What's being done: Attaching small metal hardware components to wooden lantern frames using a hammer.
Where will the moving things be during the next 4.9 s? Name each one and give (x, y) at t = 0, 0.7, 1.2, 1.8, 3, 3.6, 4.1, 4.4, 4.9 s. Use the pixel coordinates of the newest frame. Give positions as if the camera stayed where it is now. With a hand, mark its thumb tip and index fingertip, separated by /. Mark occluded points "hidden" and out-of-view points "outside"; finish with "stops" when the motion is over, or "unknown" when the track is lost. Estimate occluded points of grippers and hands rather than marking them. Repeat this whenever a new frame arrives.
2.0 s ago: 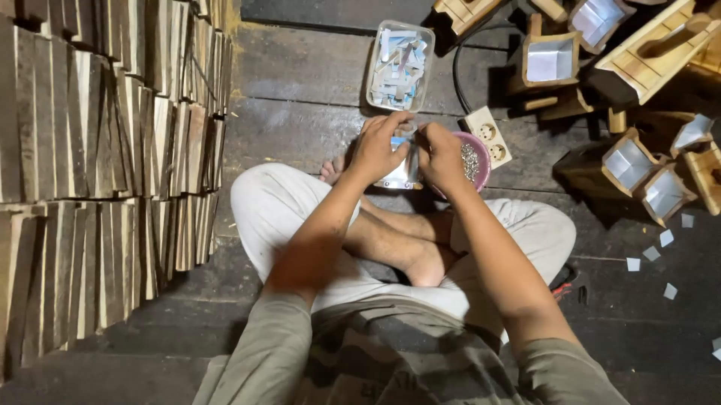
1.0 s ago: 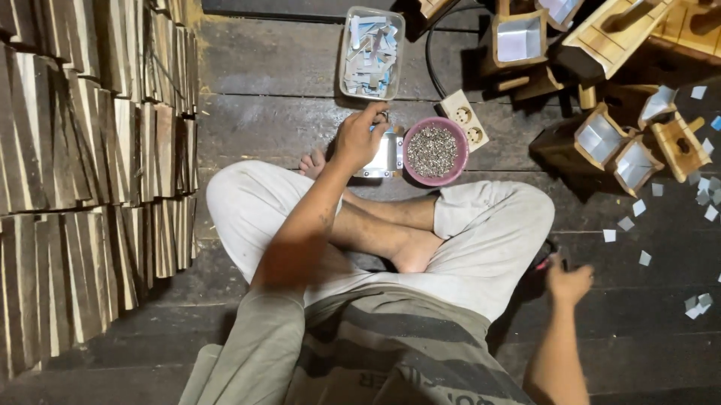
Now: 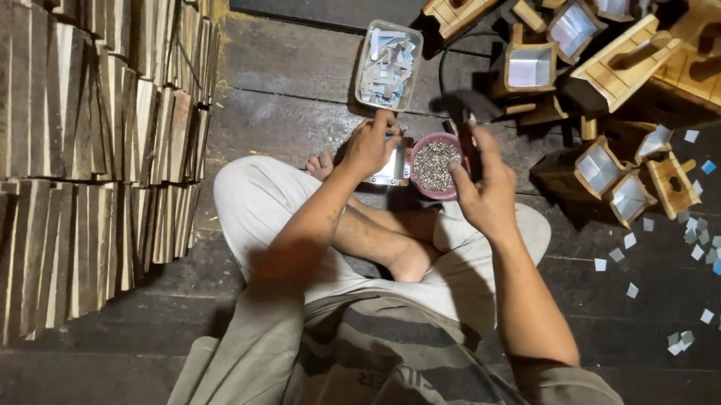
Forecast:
claw hammer with red and black handle: (466, 135) (434, 100) (397, 97) (401, 95) (374, 102) (377, 101) (378, 105) stops
left hand: (395, 140)/(391, 123) (390, 148)/(389, 121) (386, 144)/(386, 118) (385, 143)/(382, 116) (380, 146)/(373, 128) (382, 142)/(375, 123) (382, 143)/(375, 126) (385, 147)/(376, 132) (379, 139)/(376, 136)
right hand: (450, 166)/(467, 125) (422, 141)/(455, 92) (399, 132)/(407, 94) (395, 125)/(418, 99) (379, 126)/(390, 105) (381, 119)/(397, 103) (383, 120)/(395, 103) (386, 123)/(392, 105) (380, 122)/(390, 102)

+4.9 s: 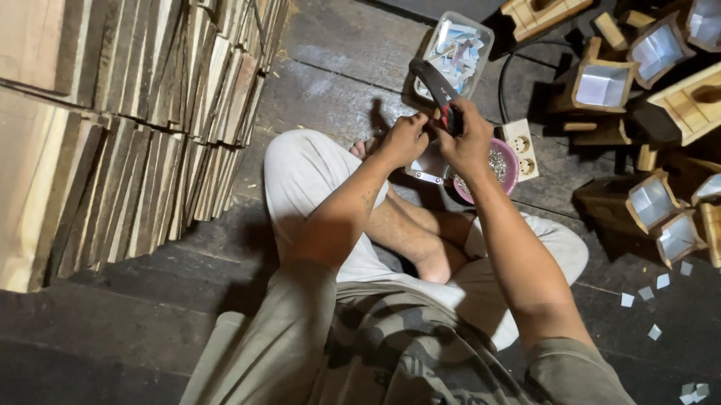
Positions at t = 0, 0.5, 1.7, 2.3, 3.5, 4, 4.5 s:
claw hammer with red and black handle: (443, 104) (492, 113) (448, 99) (613, 296) hidden hidden hidden
left hand: (425, 137)/(422, 134) (432, 134)/(432, 129) (420, 138)/(429, 117) (432, 143)/(440, 117) (432, 142)/(433, 121) stops
right hand: (432, 121)/(448, 103) (469, 139)/(498, 117) (429, 129)/(458, 91) (597, 304)/(616, 304) (486, 175)/(482, 172) (486, 179)/(488, 173) (469, 144)/(474, 139)

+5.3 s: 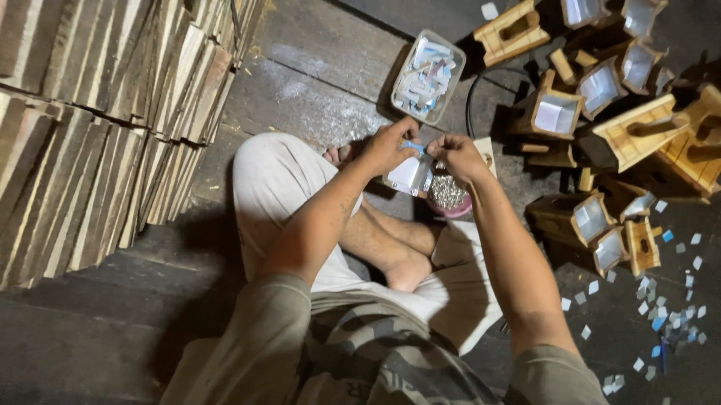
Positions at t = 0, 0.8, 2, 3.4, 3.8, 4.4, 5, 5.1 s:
claw hammer with red and black handle: hidden hidden (574, 280) (464, 167) (451, 175) (515, 312) hidden hidden
left hand: (416, 155)/(416, 138) (415, 153)/(412, 139) (416, 159)/(414, 150) (417, 153)/(415, 146) (414, 160)/(411, 152) (403, 152)/(415, 140) (403, 151)/(406, 143) (403, 152)/(404, 142)
right hand: (428, 147)/(430, 149) (438, 138)/(441, 135) (551, 272)/(589, 269) (451, 193)/(462, 154) (451, 204)/(460, 168) (515, 314)/(514, 311) (447, 196)/(445, 186) (447, 196)/(446, 191)

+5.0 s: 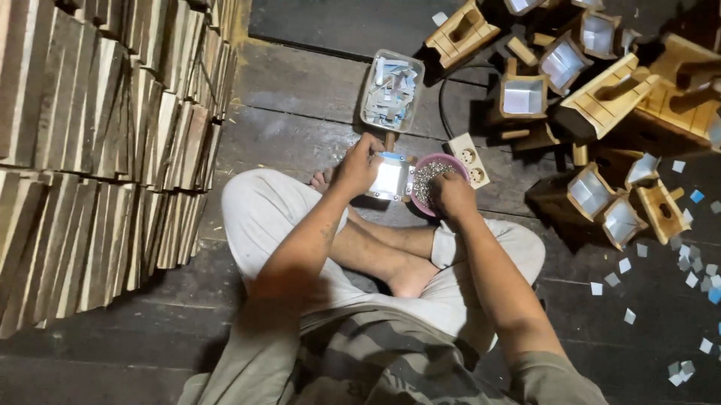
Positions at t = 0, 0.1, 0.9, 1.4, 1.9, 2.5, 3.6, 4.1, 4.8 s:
claw hammer with red and black handle: hidden hidden hidden hidden hidden hidden (588, 247) (408, 175) (418, 167)
left hand: (379, 158)/(379, 150) (379, 158)/(378, 149) (380, 159)/(373, 154) (379, 159)/(370, 156) (381, 158)/(372, 158) (382, 160)/(374, 160) (379, 160)/(372, 157) (376, 161)/(369, 162) (378, 156)/(369, 156)
right hand: (438, 193)/(435, 184) (439, 194)/(437, 189) (393, 152)/(395, 149) (387, 148)/(391, 150) (387, 153)/(390, 152) (534, 178)/(542, 194) (565, 248)/(586, 246) (400, 195)/(407, 163) (407, 185)/(421, 155)

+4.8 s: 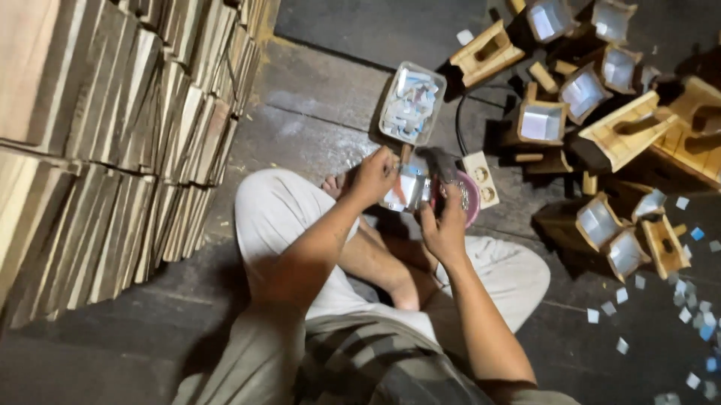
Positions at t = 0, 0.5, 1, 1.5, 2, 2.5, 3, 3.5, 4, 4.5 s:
claw hammer with red and black handle: (437, 189) (433, 193) (583, 280) hidden hidden hidden hidden hidden hidden hidden
small metal strip: hidden hidden hidden hidden hidden hidden (435, 106) (410, 172) (409, 174) (417, 172)
left hand: (394, 171)/(385, 170) (395, 177)/(388, 175) (391, 181)/(390, 152) (417, 176)/(426, 169) (403, 181)/(401, 164) (403, 178)/(399, 169) (399, 179)/(398, 167) (401, 181)/(410, 161) (407, 179)/(411, 168) (412, 179)/(420, 162)
right hand: (424, 205)/(441, 177) (420, 213)/(442, 187) (558, 278)/(595, 277) (541, 308)/(566, 307) (427, 134)/(421, 113) (420, 115)/(418, 113) (434, 122)/(431, 104) (423, 178)/(424, 172) stops

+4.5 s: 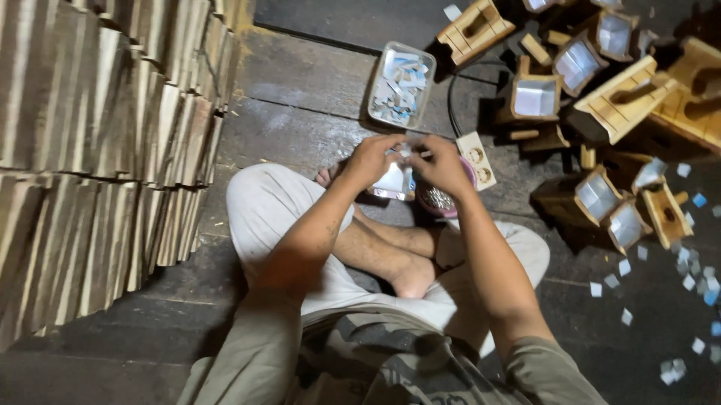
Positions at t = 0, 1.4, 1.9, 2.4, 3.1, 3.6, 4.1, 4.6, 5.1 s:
wooden lantern frame with metal lining: (392, 178) (408, 180) (399, 178) (396, 180) (409, 186) (417, 187) (418, 182) stops
small metal strip: (403, 151) hidden hidden hidden hidden hidden hidden (503, 187) (428, 157)
left hand: (399, 158)/(406, 139) (407, 160)/(413, 152) (400, 159)/(406, 153) (397, 160)/(401, 154) (411, 165)/(415, 160) (417, 169)/(421, 165) (418, 165)/(423, 157) (416, 163)/(419, 148) (417, 162)/(418, 154)
right hand: (411, 160)/(411, 151) (510, 323)/(529, 325) (470, 324)/(495, 313) (551, 345)/(555, 341) (526, 331)/(527, 332) (511, 337)/(514, 346) (538, 354)/(542, 354) (501, 192)/(496, 191) (438, 152)/(448, 141)

